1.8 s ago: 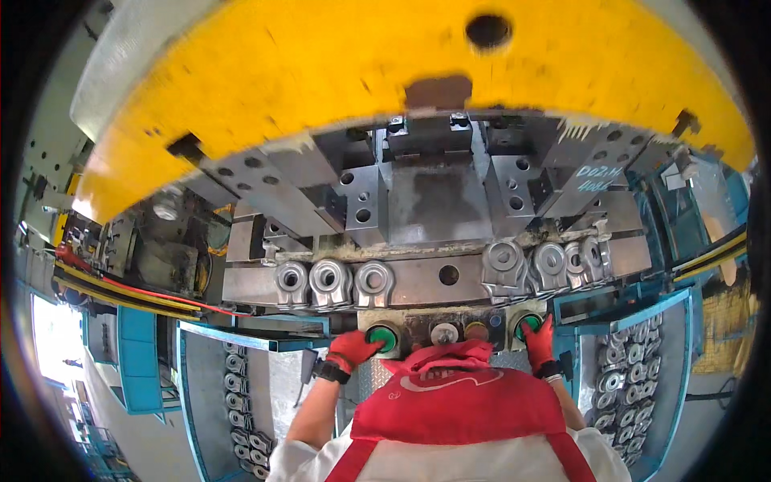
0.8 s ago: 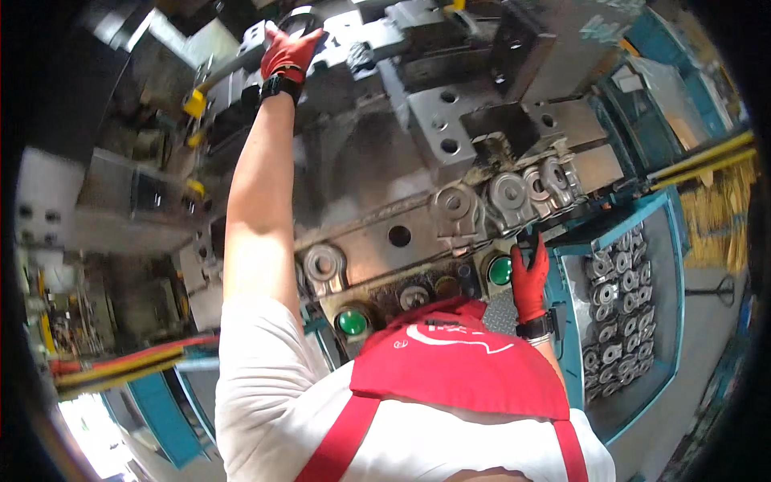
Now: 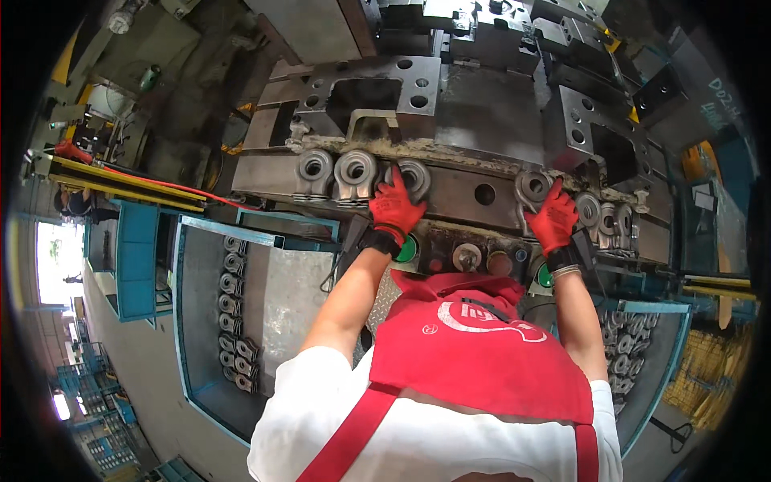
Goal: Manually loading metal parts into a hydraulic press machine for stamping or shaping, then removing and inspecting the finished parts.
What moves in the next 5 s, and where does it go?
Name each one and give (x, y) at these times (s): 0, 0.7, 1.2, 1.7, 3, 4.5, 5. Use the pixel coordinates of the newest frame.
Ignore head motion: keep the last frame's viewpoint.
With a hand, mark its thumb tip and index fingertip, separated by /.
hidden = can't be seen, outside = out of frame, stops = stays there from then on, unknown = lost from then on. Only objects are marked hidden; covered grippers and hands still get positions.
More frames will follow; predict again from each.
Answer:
stamped steel ring bracket: (535, 187) (517, 34) hidden hidden (494, 9) (492, 8) (487, 36)
left hand: (424, 206)/(389, 165) (371, 210)/(345, 185) (322, 250)/(300, 236) (335, 251)/(317, 238) (401, 256)/(372, 238) (521, 21)/outside (496, 83)/(463, 22)
right hand: (527, 214)/(561, 178) (511, 61)/(561, 35) (488, 17)/(512, 14) (475, 12)/(503, 9) (536, 278)/(569, 275) (530, 283)/(562, 281) (543, 226)/(579, 209)

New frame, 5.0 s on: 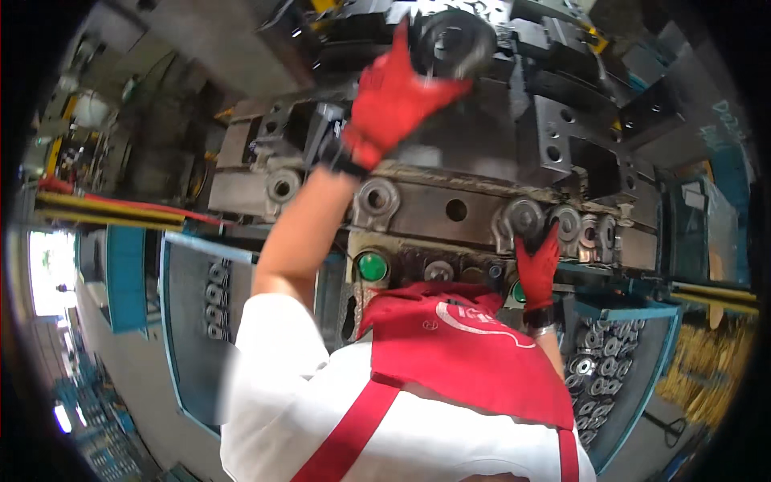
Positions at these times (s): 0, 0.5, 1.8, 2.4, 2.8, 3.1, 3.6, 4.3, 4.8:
stamped steel ring bracket: (452, 46) (380, 193) stops
stamped steel ring bracket: (523, 219) (520, 217) hidden (469, 5) stops
left hand: (459, 100)/(422, 33) (395, 221)/(358, 180) (324, 265)/(300, 247) (333, 267)/(314, 255) (384, 270)/(354, 254) (377, 270)/(353, 255) (374, 268)/(352, 255) (384, 251)/(366, 236) (497, 19)/outside
right hand: (518, 241)/(557, 222) (506, 233)/(548, 198) (459, 13)/(489, 3) (441, 68)/(479, 33) (536, 282)/(558, 279) (517, 290)/(547, 287) (515, 288)/(547, 285) (522, 283)/(551, 277) (517, 293)/(543, 292)

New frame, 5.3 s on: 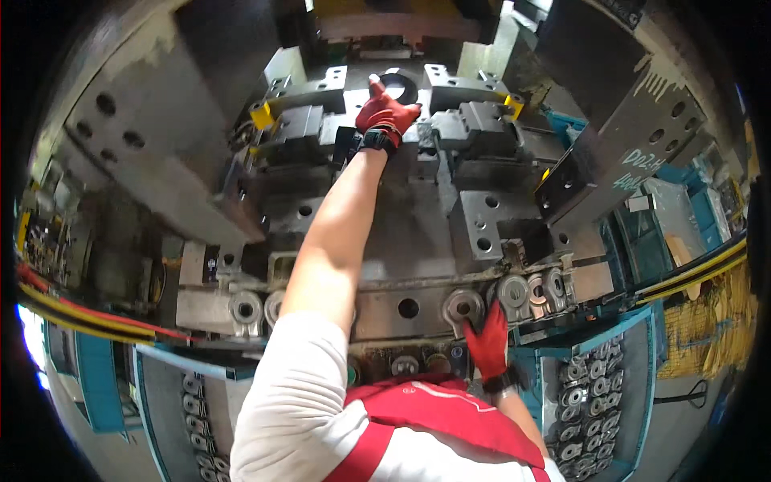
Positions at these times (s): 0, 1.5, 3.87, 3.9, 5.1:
stamped steel ring bracket: (393, 90) (331, 309) stops
stamped steel ring bracket: (464, 308) (398, 109) hidden hidden (395, 106)
left hand: (421, 112)/(369, 83) (256, 354)/(226, 347) (343, 371)/(315, 361) (343, 371)/(315, 361) (415, 113)/(369, 89)
right hand: (465, 325)/(496, 301) (391, 131)/(433, 86) (482, 357)/(515, 341) (481, 357)/(515, 341) (478, 363)/(511, 349)

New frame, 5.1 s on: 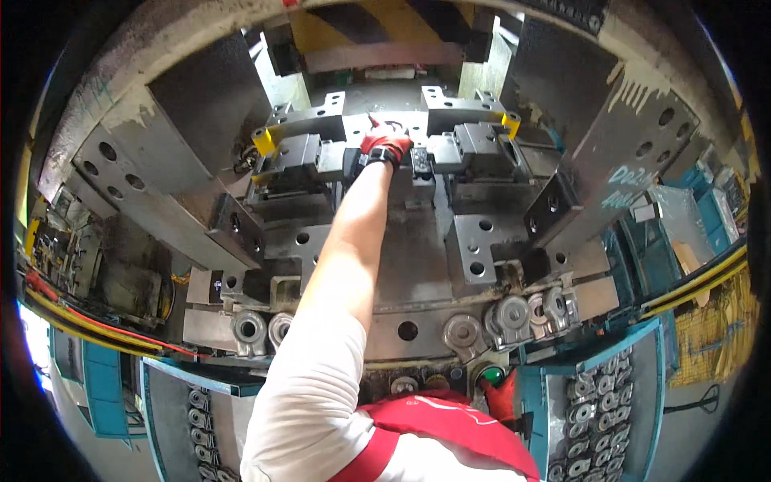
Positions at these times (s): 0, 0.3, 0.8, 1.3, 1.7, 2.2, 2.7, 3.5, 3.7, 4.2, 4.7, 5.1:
stamped steel ring bracket: (392, 130) (380, 156) (284, 335) (288, 327) stops
stamped steel ring bracket: (463, 333) (463, 333) (462, 327) (458, 335) (402, 194) (395, 160) (389, 135) stops
left hand: (410, 137)/(366, 115) (396, 195)/(340, 138) (305, 357)/(257, 326) (311, 343)/(271, 321) (265, 378)/(245, 372) (293, 418)/(276, 414) (302, 403)/(285, 399) (360, 371)/(334, 368) (359, 371)/(332, 367) (360, 370)/(329, 363) (355, 379)/(337, 361) (405, 158)/(361, 132)
right hand: (480, 383)/(514, 368) (501, 364)/(526, 348) (458, 351)/(477, 311) (454, 353)/(483, 307) (402, 230)/(440, 168) (384, 144)/(396, 131) (359, 189)/(391, 155) (427, 330)/(438, 302) (427, 332)/(438, 303) (434, 339)/(448, 309) (488, 371)/(506, 352) (487, 379)/(513, 364)

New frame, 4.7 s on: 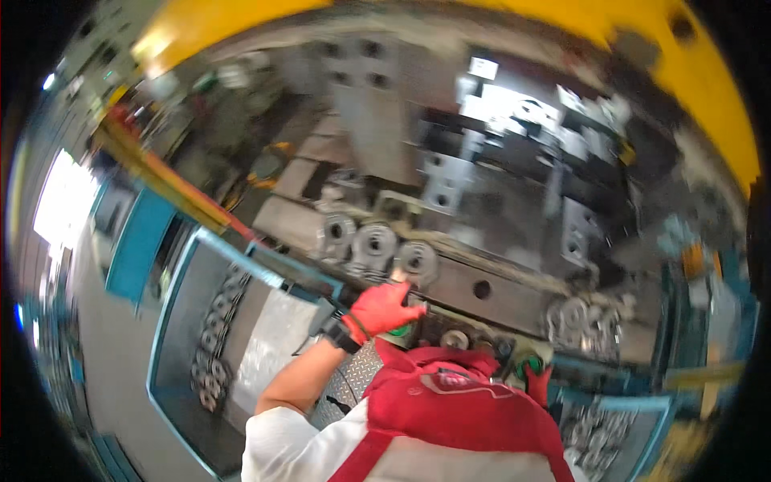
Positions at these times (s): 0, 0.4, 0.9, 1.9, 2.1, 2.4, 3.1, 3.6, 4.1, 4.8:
stamped steel ring bracket: (530, 111) (530, 111) (529, 98) (419, 258) stops
stamped steel ring bracket: (570, 316) (570, 316) (570, 316) (573, 312) (565, 320) (554, 307) (536, 109) (535, 111) (529, 112) (529, 112)
left hand: (424, 311)/(411, 289) (540, 136)/(509, 100) (537, 112)/(514, 75) (426, 285)/(399, 245) (427, 284)/(403, 243) (426, 285)/(401, 249) (316, 295)/(297, 279) (327, 306)/(313, 294) (368, 317)/(360, 306) (379, 319)/(366, 308)
right hand: (525, 364)/(545, 356) (520, 372)/(545, 370) (534, 379)/(554, 381) (557, 323)/(596, 309) (552, 338)/(591, 317) (541, 328)/(580, 289) (521, 119)/(561, 101) (507, 120)/(545, 109) (530, 352)/(561, 355) (518, 365)/(546, 363)

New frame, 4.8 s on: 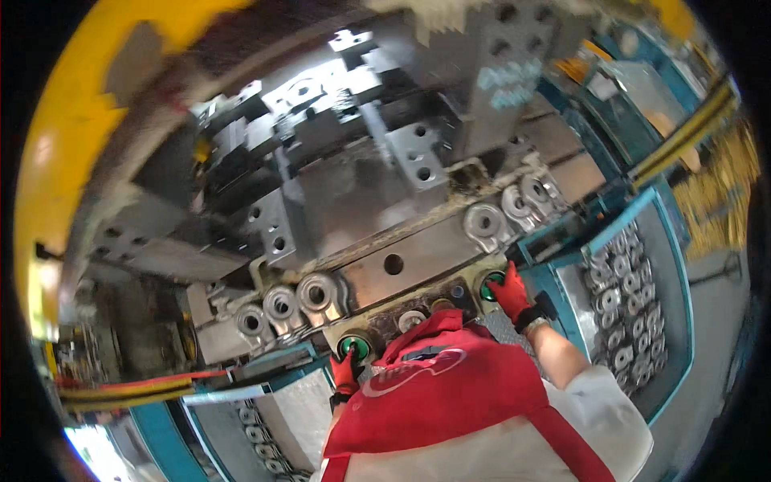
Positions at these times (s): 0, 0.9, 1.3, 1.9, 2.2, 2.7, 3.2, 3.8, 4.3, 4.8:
stamped steel ring bracket: (304, 90) (304, 90) (304, 90) (289, 74) (330, 195) (368, 277) stops
stamped steel ring bracket: (537, 193) (537, 193) (537, 193) (537, 193) (537, 193) (538, 187) (558, 219) (299, 93) stops
left hand: (350, 348)/(336, 347) (363, 352)/(350, 355) (328, 112)/(277, 104) (311, 86)/(266, 78) (356, 230)/(294, 195) (393, 284)/(345, 274) (430, 286)/(407, 270) (310, 358)/(296, 348) (309, 389)/(304, 384) (334, 369)/(330, 366)
right hand: (488, 285)/(511, 261) (489, 282)/(510, 258) (494, 287)/(508, 264) (565, 236)/(570, 225) (548, 183)/(551, 174) (557, 192)/(547, 181) (574, 245)/(567, 224) (307, 122)/(330, 63) (305, 108)/(319, 83) (345, 222)/(343, 171)

